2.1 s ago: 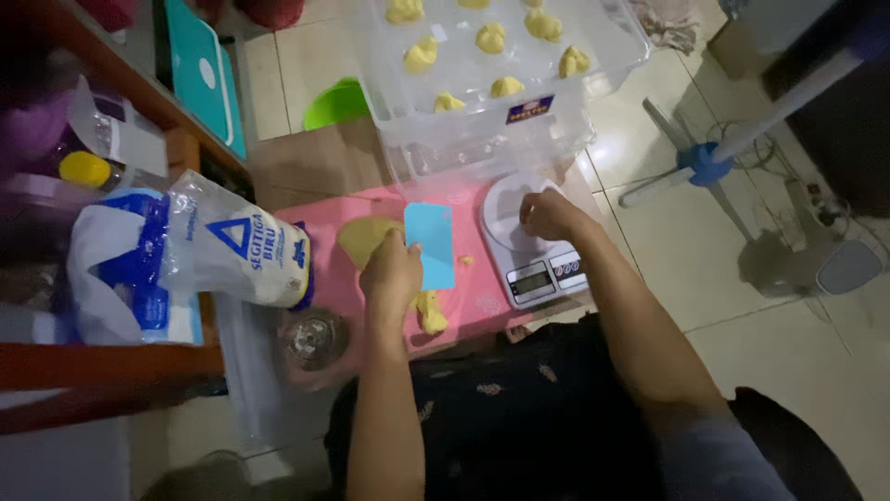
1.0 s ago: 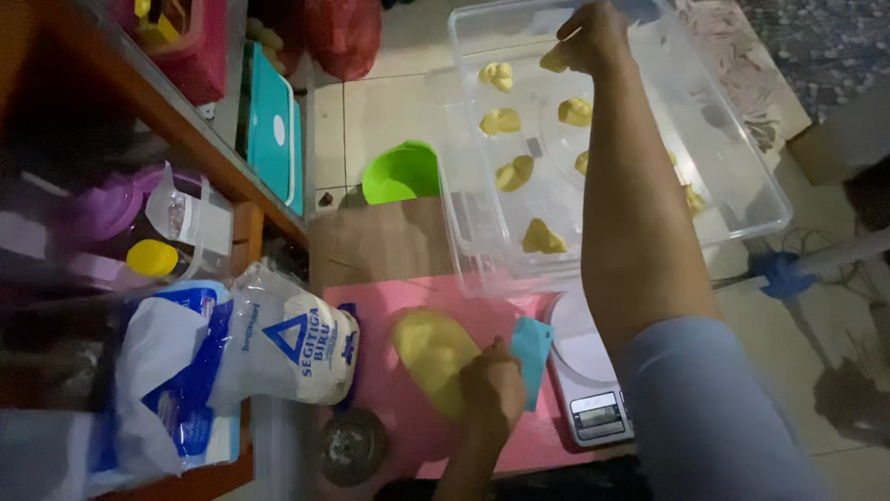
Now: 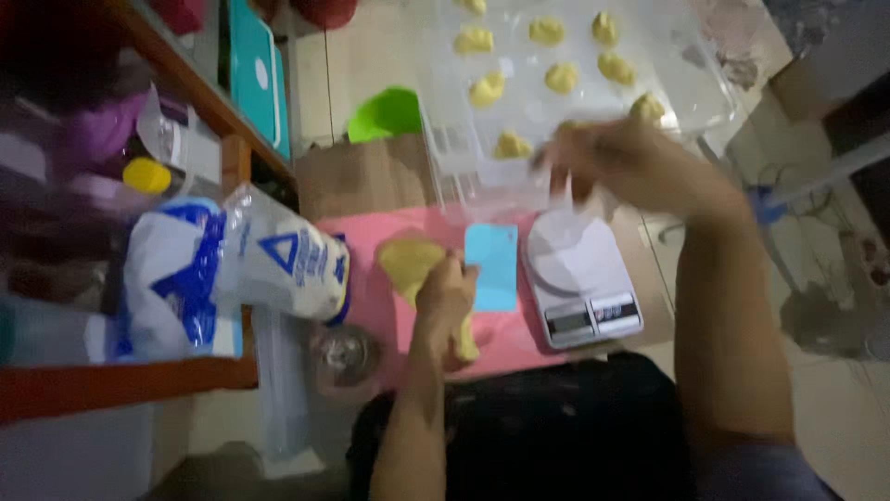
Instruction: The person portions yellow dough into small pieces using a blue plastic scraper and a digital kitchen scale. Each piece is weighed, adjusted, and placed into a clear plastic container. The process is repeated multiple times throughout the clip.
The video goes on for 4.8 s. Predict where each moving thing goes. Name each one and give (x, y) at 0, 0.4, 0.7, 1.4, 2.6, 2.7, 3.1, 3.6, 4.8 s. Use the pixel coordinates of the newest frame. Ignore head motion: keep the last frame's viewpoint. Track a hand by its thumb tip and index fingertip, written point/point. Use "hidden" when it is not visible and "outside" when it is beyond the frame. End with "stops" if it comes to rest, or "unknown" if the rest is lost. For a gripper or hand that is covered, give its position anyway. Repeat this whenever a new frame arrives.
blue plastic dough scraper: (491, 267) (515, 259) (502, 260) (495, 286) (455, 253) (442, 257) (457, 269) (454, 272) (446, 267)
small yellow dough piece: hidden hidden hidden hidden (502, 296) (502, 300) (539, 254) hidden (571, 244)
strip of yellow dough: (464, 341) (464, 341) (470, 331) (483, 310) (475, 341) stops
left hand: (476, 263)/(468, 275) (477, 278)/(467, 280) (475, 296)/(472, 281) (475, 321)/(482, 304) (452, 257)/(432, 255) (438, 265)/(415, 252) (453, 273)/(433, 260) (447, 274)/(428, 262) (438, 269)/(419, 256)
right hand: (557, 144)/(542, 175) (517, 266)/(528, 253) (502, 262)/(507, 245) (500, 290)/(502, 274) (501, 227)/(489, 236) (493, 283)/(486, 276) (545, 251)/(535, 244) (562, 245)/(570, 238) (575, 225)/(573, 216)

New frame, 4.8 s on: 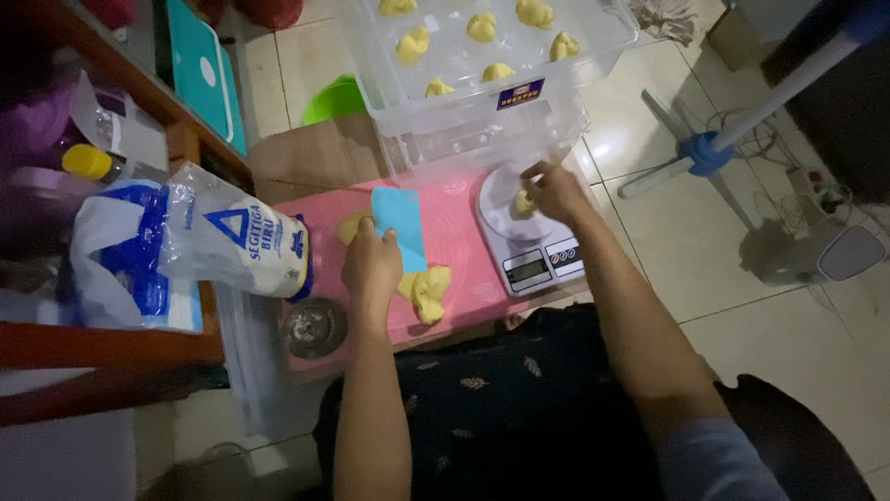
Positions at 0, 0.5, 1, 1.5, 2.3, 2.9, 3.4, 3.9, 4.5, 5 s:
blue plastic dough scraper: (398, 230) (404, 229) (404, 228) (408, 231) (454, 247) (483, 250) (479, 249) (449, 235) (425, 238) (347, 242)
clear plastic container with dark label: (488, 36) (488, 36) (488, 36) (488, 36) (488, 36) (488, 36) (488, 36) (488, 36) (483, 9) (314, 32)
small yellow dough piece: (523, 203) (523, 203) (523, 203) (519, 203) (488, 54) outside outside outside outside outside
left hand: (388, 230)/(371, 223) (392, 230)/(377, 223) (394, 232)/(378, 224) (398, 233)/(386, 227) (444, 250)/(437, 241) (458, 265)/(461, 262) (465, 255)/(464, 263) (434, 238)/(428, 234) (405, 242)/(400, 239) (312, 231)/(319, 230)
right hand: (525, 184)/(524, 177) (533, 185)/(532, 180) (530, 185)/(530, 179) (517, 211)/(515, 201) (508, 56)/(505, 57) outside outside (538, 77)/(561, 108) (474, 92)/(492, 109) (308, 128)/(328, 139)

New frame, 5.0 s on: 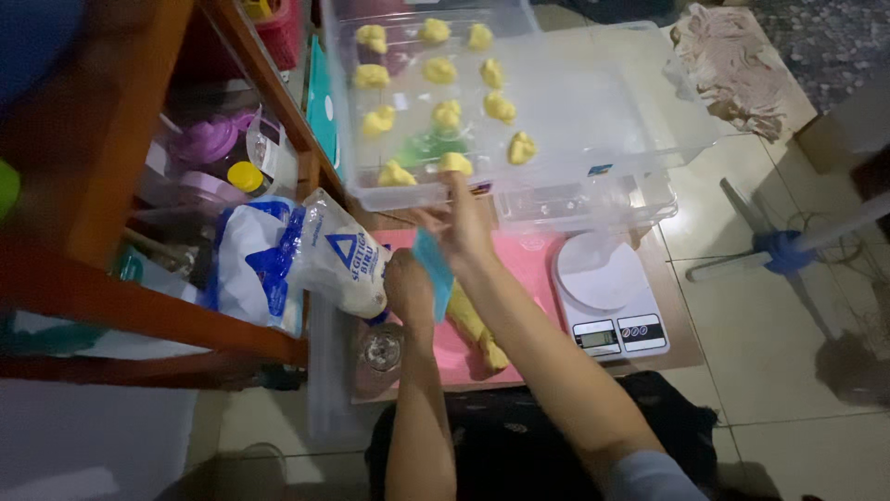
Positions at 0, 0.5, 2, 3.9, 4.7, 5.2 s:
blue plastic dough scraper: (432, 274) (404, 315) (393, 272) (421, 267) (467, 340) (463, 323)
clear plastic container with dark label: (442, 90) (400, 113) (393, 126) (432, 173) stops
small yellow dough piece: (434, 31) (387, 69) (384, 72) (429, 143) (440, 135) (444, 133)
small yellow dough piece: (480, 36) (430, 65) (428, 66) (459, 145) (471, 142) (475, 140)
left hand: (405, 259)/(410, 259) (372, 257)/(387, 263) (381, 255)/(408, 248) (412, 238)/(423, 250) (452, 301)/(444, 289) (443, 287)/(437, 294)
right hand: (439, 174)/(444, 184) (392, 193)/(412, 204) (494, 230)/(502, 241) (486, 214)/(505, 239) (482, 236)/(488, 242) (476, 235)/(484, 240)

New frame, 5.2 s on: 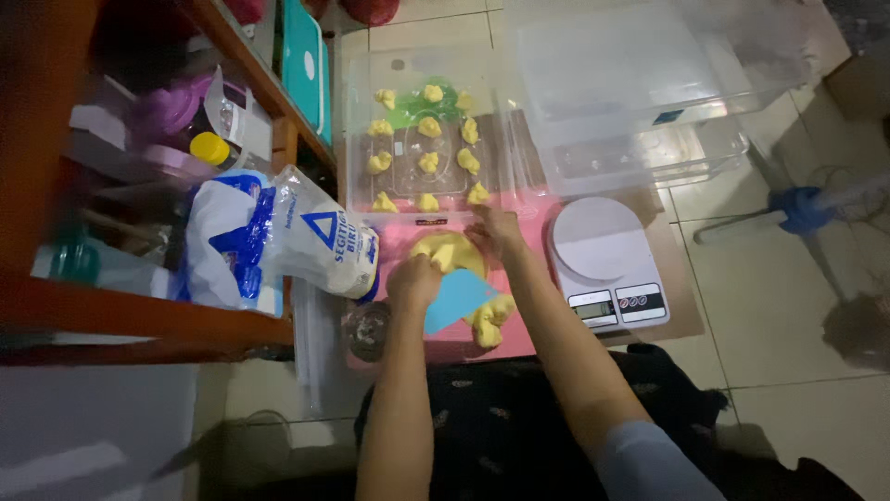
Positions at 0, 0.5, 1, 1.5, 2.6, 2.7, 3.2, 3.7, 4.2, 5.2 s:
blue plastic dough scraper: (456, 299) (462, 276) (458, 273) (459, 276) (523, 271) (522, 278) (530, 277) (505, 283) (504, 267) (495, 237)
small yellow dough piece: (432, 93) (437, 94) (439, 94) (439, 93) (444, 108) stops
large yellow dough lump: (451, 260) (451, 260) (451, 260) (451, 260) (446, 263) (447, 269) (448, 274) (447, 269) (445, 264) (446, 280)
left hand: (434, 263)/(429, 269) (431, 236)/(410, 227) (423, 239)/(402, 230) (431, 238)/(432, 239) (488, 311)/(481, 296) (491, 311)/(485, 305) (500, 294)/(496, 283) (497, 293)/(497, 291) (490, 275)/(487, 271) (471, 231)/(473, 238)
right hand: (469, 205)/(479, 210) (489, 199)/(515, 198) (487, 200)/(518, 198) (489, 226)/(497, 202) (519, 267)/(527, 256) (515, 273)/(525, 258) (526, 271)/(534, 257) (501, 292)/(516, 273) (509, 273)/(511, 259) (560, 246)/(566, 241)

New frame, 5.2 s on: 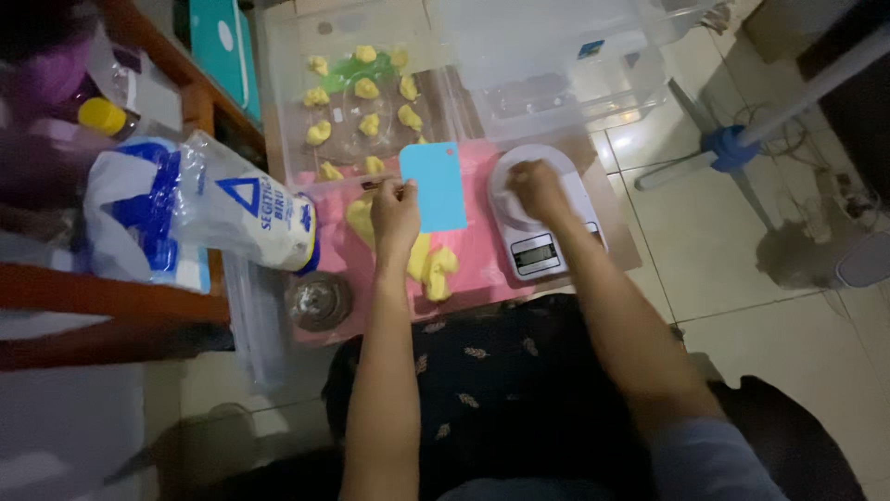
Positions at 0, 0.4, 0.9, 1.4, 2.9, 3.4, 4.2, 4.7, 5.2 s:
blue plastic dough scraper: (434, 186) (436, 190) (464, 186) (493, 203) (457, 187) (420, 172) stops
left hand: (409, 181)/(413, 190) (418, 182)/(417, 188) (447, 194)/(442, 200) (449, 254)/(446, 244) (440, 188)/(436, 197) (399, 168)/(397, 194) (408, 167)/(404, 193) (399, 165)/(398, 191) (399, 164)/(397, 190)
right hand: (506, 197)/(512, 191) (535, 170)/(539, 156) (505, 157)/(506, 161) (500, 186)/(501, 187) (466, 164)/(462, 166) (467, 210)/(471, 210) (528, 179)/(533, 169) (564, 137)/(566, 137) (554, 142)/(556, 141)

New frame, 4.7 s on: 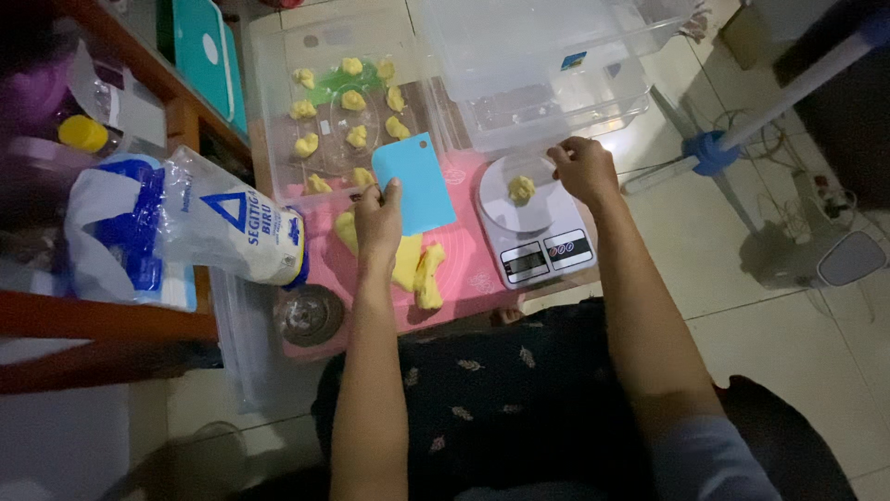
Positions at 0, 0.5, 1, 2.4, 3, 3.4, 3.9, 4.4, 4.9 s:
blue plastic dough scraper: (414, 184) (414, 183) (413, 185) (412, 182) (417, 197) (445, 201) (444, 223) (431, 215) (407, 167)
small yellow dough piece: (520, 189) (520, 189) (521, 191) (480, 223) (458, 255) stops
left hand: (392, 180)/(391, 206) (391, 179)/(390, 205) (392, 180)/(389, 207) (393, 180)/(387, 206) (404, 188)/(401, 210) (428, 213)/(420, 229) (417, 223)/(418, 235) (421, 224)/(421, 234) (392, 193)/(395, 198)
right hand: (553, 149)/(554, 150) (543, 155)/(545, 154) (528, 179)/(529, 168) (500, 211)/(500, 220) (448, 216)/(457, 220) (448, 200)/(450, 182) (461, 220)/(445, 204) (439, 228)/(434, 206) (453, 190)/(452, 198)

